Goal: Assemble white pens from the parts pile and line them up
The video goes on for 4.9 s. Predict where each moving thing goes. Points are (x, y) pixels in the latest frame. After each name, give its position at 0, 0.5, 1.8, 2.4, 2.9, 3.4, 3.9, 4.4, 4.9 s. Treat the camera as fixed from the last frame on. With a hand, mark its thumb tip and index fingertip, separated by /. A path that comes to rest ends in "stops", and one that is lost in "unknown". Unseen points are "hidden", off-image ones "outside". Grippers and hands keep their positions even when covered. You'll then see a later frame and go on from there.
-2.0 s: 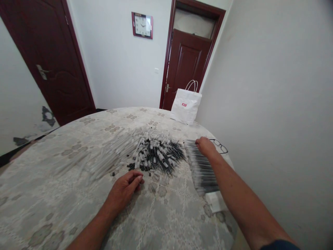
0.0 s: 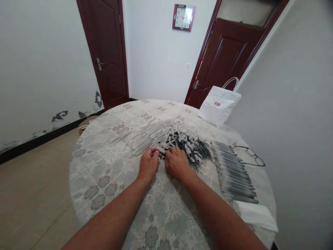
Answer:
translucent white pen barrel: hidden hidden (166, 155) (161, 151) stops
thin pen refill: hidden hidden hidden hidden hidden (201, 157) (201, 147) (190, 158) (186, 162)
left hand: (159, 151)/(160, 151) (158, 151)/(159, 151) (172, 158)/(172, 159) (167, 152)/(167, 154) (168, 152)/(167, 153) (170, 154)/(169, 155) (169, 153)/(167, 153) stops
right hand: (167, 159)/(168, 156) (171, 156)/(171, 154) (175, 164)/(171, 160) (194, 156)/(192, 154) (199, 160)/(200, 160) (195, 160)/(193, 159) (194, 151)/(195, 151) (183, 158)/(184, 157) (180, 161)/(178, 158)

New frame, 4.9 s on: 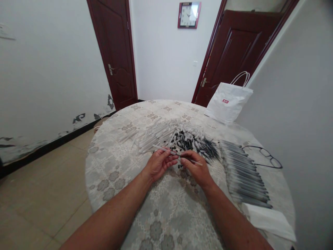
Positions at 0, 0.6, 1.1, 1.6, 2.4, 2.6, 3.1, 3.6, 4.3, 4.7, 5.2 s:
translucent white pen barrel: (165, 150) (171, 154) (164, 149) (161, 149) (164, 149) (165, 149) (164, 149) (165, 151) stops
left hand: (171, 151)/(170, 150) (178, 159)/(179, 159) (166, 147)/(167, 150) (165, 147)/(165, 149) (170, 149)/(169, 148) (171, 151)/(171, 149) (173, 153)/(173, 151) (174, 153)/(174, 152) (175, 154)/(175, 153) (174, 153)/(173, 152) (176, 155)/(175, 154)
right hand: (183, 159)/(182, 156) (180, 160)/(176, 150) (191, 156)/(188, 154) (183, 162)/(183, 163) (182, 156)/(182, 155) (182, 156)/(182, 154) (181, 157)/(181, 154) (182, 157)/(181, 154) (183, 156)/(182, 162) (181, 158)/(179, 156) (184, 156)/(182, 164)

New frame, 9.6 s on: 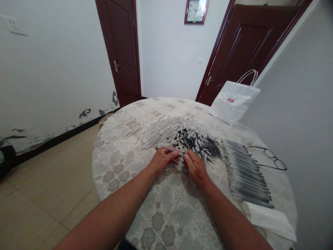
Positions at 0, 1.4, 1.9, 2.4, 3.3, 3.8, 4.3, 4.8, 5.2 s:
translucent white pen barrel: (172, 149) (197, 152) (194, 152) (187, 148) (181, 148) (172, 149) (171, 150) (179, 152) (219, 144)
left hand: (179, 153)/(179, 153) (183, 164)/(186, 160) (179, 158)/(180, 156) (173, 148)/(173, 147) (170, 145)/(170, 143) (163, 141)/(164, 142) (164, 142)/(165, 144) (177, 148)/(178, 150) (180, 154)/(179, 160)
right hand: (186, 156)/(185, 162) (212, 150)/(207, 149) unknown

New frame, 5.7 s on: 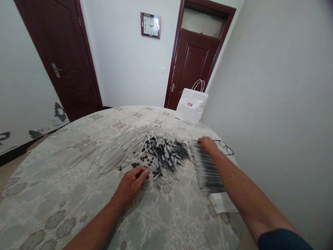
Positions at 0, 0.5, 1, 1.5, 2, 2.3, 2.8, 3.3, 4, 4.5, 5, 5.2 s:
translucent white pen barrel: hidden hidden hidden hidden hidden hidden hidden hidden (131, 164) (136, 164) (138, 165) (144, 171)
thin pen refill: hidden hidden hidden hidden hidden hidden hidden hidden (171, 156) (159, 164) (155, 165) hidden
left hand: (149, 171)/(149, 178) (148, 171)/(149, 178) (147, 170)/(149, 176) (134, 165)/(138, 163) (136, 167)/(139, 165) (139, 169)/(142, 167) (135, 167)/(139, 166) (138, 167)/(141, 166) (133, 161)/(132, 163) (133, 161)/(134, 163) (138, 164)/(137, 164) (144, 170)/(144, 169)
right hand: (200, 143)/(199, 143) (202, 145)/(198, 143) (172, 162)/(174, 162) (161, 168)/(164, 166) (164, 165)/(163, 165) (165, 160)/(163, 158) (153, 169)/(154, 170) (154, 167)/(154, 168) (164, 159)/(162, 158) (155, 166)/(154, 164) (170, 158)/(164, 155) (161, 164)/(153, 162)

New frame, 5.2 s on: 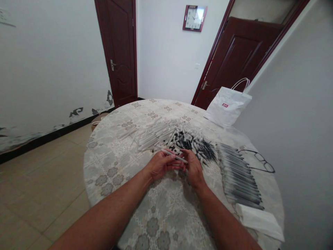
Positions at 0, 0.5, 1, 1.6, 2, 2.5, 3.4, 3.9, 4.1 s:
translucent white pen barrel: (174, 156) (166, 148) (164, 148) (164, 148) (165, 150) (167, 151) stops
left hand: (175, 156)/(173, 155) (165, 146)/(166, 148) (165, 146)/(165, 147) (169, 148)/(165, 148) (169, 150)/(166, 149) (171, 151)/(167, 149) (173, 152)/(169, 150) (173, 151)/(172, 150) (173, 151)/(172, 151)
right hand: (190, 154)/(182, 151) (193, 153)/(191, 151) (184, 162)/(184, 161) (180, 162)/(181, 163) (183, 158)/(181, 156) stops

